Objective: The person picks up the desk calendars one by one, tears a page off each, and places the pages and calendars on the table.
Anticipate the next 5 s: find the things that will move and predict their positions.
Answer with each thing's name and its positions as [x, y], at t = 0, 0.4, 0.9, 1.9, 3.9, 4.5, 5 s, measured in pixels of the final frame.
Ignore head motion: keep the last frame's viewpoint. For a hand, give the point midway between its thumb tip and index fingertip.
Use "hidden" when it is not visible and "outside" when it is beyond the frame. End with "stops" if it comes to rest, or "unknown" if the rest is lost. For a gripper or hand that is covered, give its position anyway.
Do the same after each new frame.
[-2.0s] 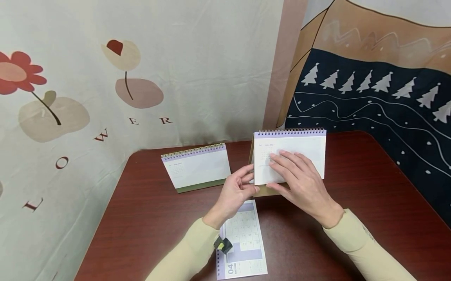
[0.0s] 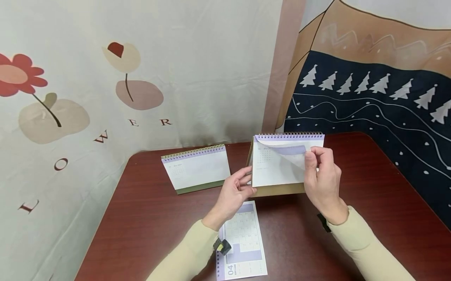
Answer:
desk calendar with tan base: [285, 165] [285, 166] [283, 168] [282, 174] [276, 179] [257, 177] [253, 166]
purple and white April calendar page: [290, 151] [293, 151] [302, 154] [315, 151] hidden hidden [352, 157]
left hand: [249, 179] [247, 179] [243, 180] [244, 185] [233, 193] [221, 193] [219, 184]
right hand: [304, 152] [300, 145] [312, 140] [316, 125] unknown

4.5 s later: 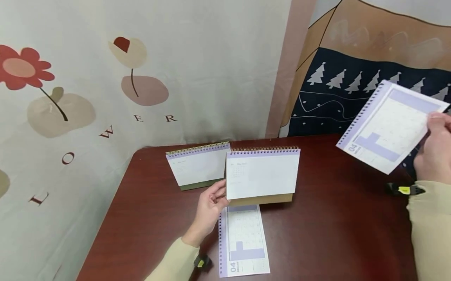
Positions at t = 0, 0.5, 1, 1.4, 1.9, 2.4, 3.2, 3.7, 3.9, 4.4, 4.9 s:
desk calendar with tan base: [261, 176] [258, 165] [260, 159] [261, 156] [261, 154] [264, 152] [265, 152] [264, 152] [265, 152] [268, 151] hidden
purple and white April calendar page: hidden [360, 157] [343, 171] [329, 189] [315, 205] [305, 224] [301, 233] [300, 232] [300, 232] [299, 235] [298, 236]
left hand: [225, 191] [223, 182] [226, 177] [227, 173] [229, 171] [231, 169] stops

